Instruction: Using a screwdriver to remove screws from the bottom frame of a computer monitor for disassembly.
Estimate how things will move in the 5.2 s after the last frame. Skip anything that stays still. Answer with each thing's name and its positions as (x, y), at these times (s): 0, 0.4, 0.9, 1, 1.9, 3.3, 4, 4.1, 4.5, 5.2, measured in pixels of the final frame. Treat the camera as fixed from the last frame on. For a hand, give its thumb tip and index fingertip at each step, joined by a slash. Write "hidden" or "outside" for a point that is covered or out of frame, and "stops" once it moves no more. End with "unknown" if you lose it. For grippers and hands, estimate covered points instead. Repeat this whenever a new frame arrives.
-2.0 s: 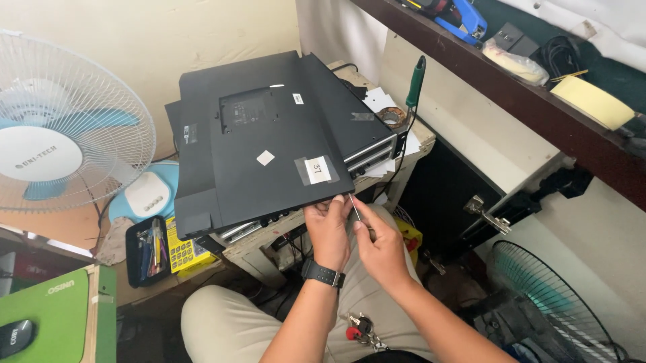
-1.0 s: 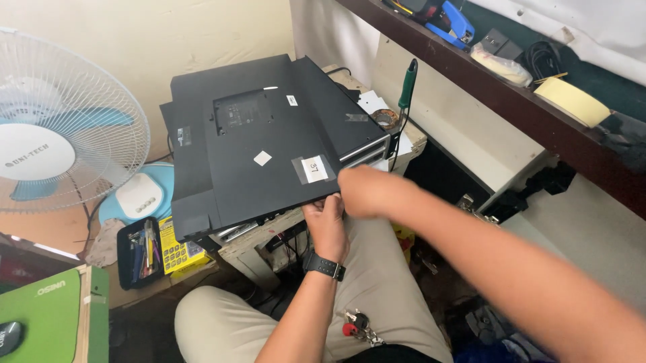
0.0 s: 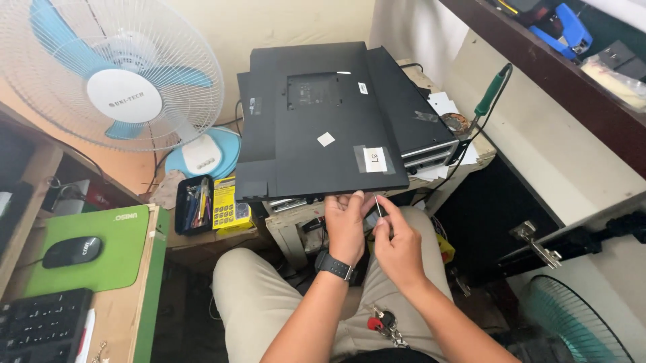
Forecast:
left hand: (362, 192)/(351, 182) (363, 192)/(346, 175) (362, 189)/(345, 172) (363, 191)/(345, 173) (364, 192)/(339, 170) (356, 192)/(337, 173) (356, 191)/(344, 177) (356, 191)/(344, 176) (359, 192)/(347, 178) (365, 184)/(352, 170)
right hand: (385, 223)/(378, 197) (385, 219)/(380, 194) (381, 218)/(378, 192) (381, 219)/(379, 192) (391, 198)/(389, 200) (391, 199)/(387, 196) (374, 213)/(369, 191) (373, 213)/(369, 192) (373, 210)/(369, 195) (376, 191)/(379, 195)

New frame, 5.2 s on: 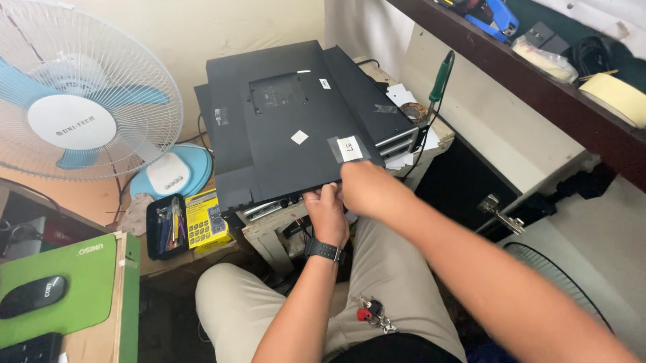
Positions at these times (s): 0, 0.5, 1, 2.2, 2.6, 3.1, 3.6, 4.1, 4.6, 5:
small metal screwdriver: hidden hidden (327, 193) (341, 184) (341, 184) (341, 183) (341, 183) (337, 185) (333, 188) (330, 190)
left hand: (336, 181)/(321, 169) (337, 184)/(321, 173) (313, 189)/(301, 184) (328, 179)/(310, 167) (328, 178)/(315, 169) (330, 179)/(313, 169) (330, 179)/(312, 165) (329, 181)/(318, 174) (331, 179)/(316, 167) (314, 187)/(309, 183)
right hand: (347, 187)/(350, 190) (352, 191)/(352, 195) (334, 204)/(325, 190) (344, 194)/(336, 181) (346, 186)/(342, 181) (347, 173)/(352, 178) (347, 190)/(343, 183) (341, 179)/(340, 180) (350, 176)/(356, 181) (339, 199)/(332, 197)

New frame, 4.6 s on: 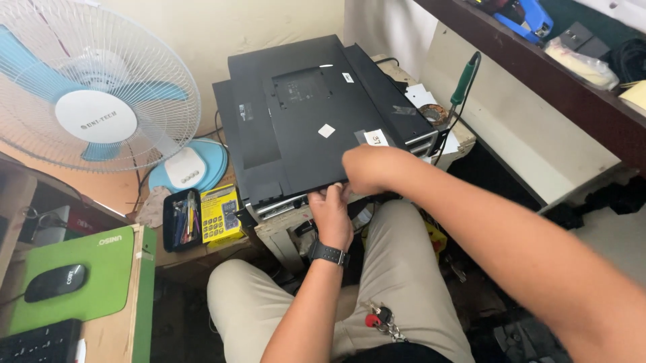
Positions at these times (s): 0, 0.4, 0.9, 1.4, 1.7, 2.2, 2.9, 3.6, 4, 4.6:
small metal screwdriver: (344, 189) (340, 192) (328, 192) (326, 187) (325, 188) (321, 191) (317, 195) (344, 186) (353, 177) (367, 163)
left hand: (342, 181)/(327, 168) (325, 188)/(320, 183) (315, 190)/(309, 187) (317, 189)/(309, 182) (314, 187)/(306, 178) (317, 189)/(306, 178) (300, 195)/(303, 194) (275, 192)/(274, 202) (273, 193)/(275, 204) (297, 188)/(296, 194)
right hand: (361, 178)/(367, 183) (349, 201)/(341, 199) (334, 200)/(326, 198) (334, 194)/(331, 195) (334, 189)/(344, 197) (329, 188)/(345, 195) (325, 201)/(320, 202) (332, 196)/(328, 187) (342, 186)/(339, 187) (361, 170)/(355, 173)

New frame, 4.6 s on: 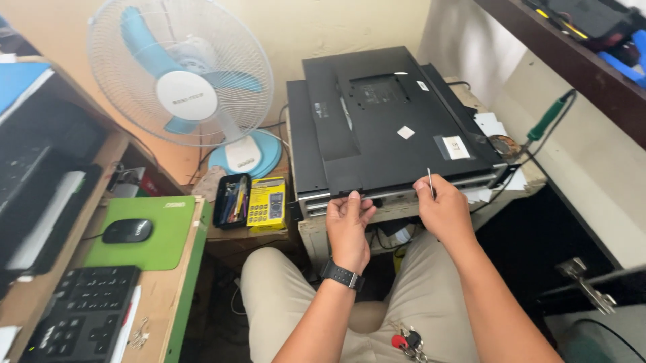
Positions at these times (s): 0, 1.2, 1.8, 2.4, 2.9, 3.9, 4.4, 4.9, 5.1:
small metal screwdriver: (430, 182) (378, 197) (372, 195) hidden hidden (368, 192) (365, 193) hidden hidden
left hand: (354, 192)/(351, 198) (363, 197)/(345, 160) (363, 195)/(346, 155) (360, 198)/(346, 156) (358, 196)/(346, 157) (348, 199)/(343, 153) stops
right hand: (422, 188)/(414, 190) (383, 207)/(378, 195) (381, 197)/(373, 194) (380, 192)/(384, 200) (378, 187)/(385, 192) (376, 193)/(379, 197) (370, 196)/(373, 202) (365, 189)/(370, 196) (369, 190)/(376, 195)

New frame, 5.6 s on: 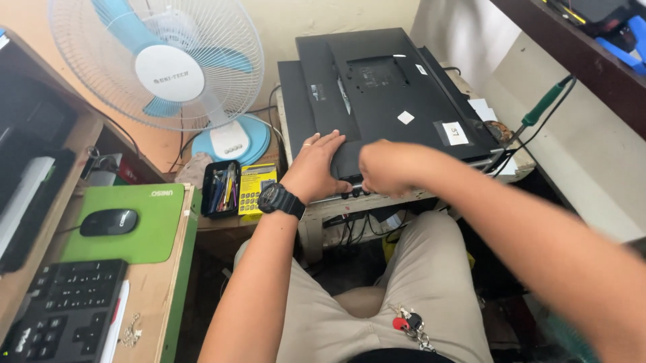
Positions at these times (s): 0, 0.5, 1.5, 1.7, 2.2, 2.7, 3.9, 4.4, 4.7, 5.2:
black computer monitor: (387, 97) (391, 93) (391, 99) (392, 100) (398, 96) (403, 113) (375, 125) (398, 111) (399, 106) (415, 101)
small metal screwdriver: hidden (443, 159) hidden hidden hidden (455, 92) hidden hidden (457, 163) (470, 192)
left hand: (348, 190)/(342, 137) (336, 136)/(314, 120) (312, 119)/(310, 125) (318, 116)/(313, 123) (333, 95)/(316, 116) (359, 127)/(338, 145) (342, 176)/(344, 192) (354, 171)/(350, 172) (361, 175)/(358, 174) (407, 176)/(416, 172)
right hand: (370, 184)/(384, 194) (422, 158)/(414, 165) (466, 88)/(457, 91) (467, 88)/(459, 93) (465, 93)/(461, 97) (471, 97)/(466, 100) (459, 93)/(442, 82) (474, 177)/(467, 170) (466, 182)/(458, 177) (480, 214)/(468, 187)

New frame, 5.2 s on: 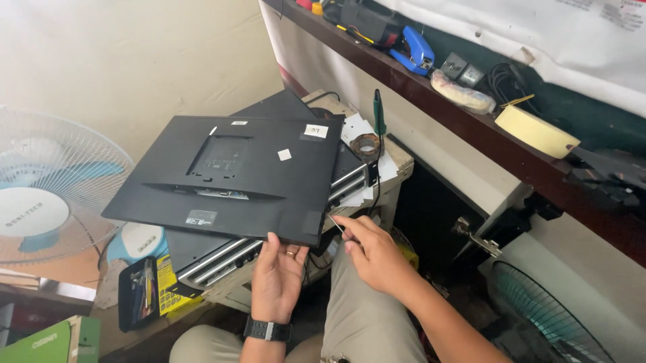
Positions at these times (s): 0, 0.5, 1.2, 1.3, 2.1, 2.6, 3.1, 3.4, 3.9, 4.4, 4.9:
small metal screwdriver: (336, 224) (332, 241) (323, 240) (323, 241) hidden hidden (347, 221) (352, 223) (345, 239) (342, 234) (339, 227)
left hand: (271, 233)/(283, 223) (294, 246)/(284, 240) (299, 247)/(288, 233) (300, 249)/(288, 233) (305, 249)/(293, 226) (305, 245)/(291, 223) (330, 229)/(315, 209) (330, 226)/(308, 202) (332, 229)/(317, 206) (330, 230)/(323, 221) (329, 225)/(320, 212)
right hand: (351, 242)/(334, 218) (344, 250)/(328, 236) (352, 247)/(327, 246) (346, 246)/(326, 245) (329, 230)/(338, 242) (322, 229)/(326, 235) (354, 220)/(355, 221) (361, 233)/(352, 226) (347, 250)/(337, 233) (342, 243)/(332, 234) (342, 235)/(332, 235)

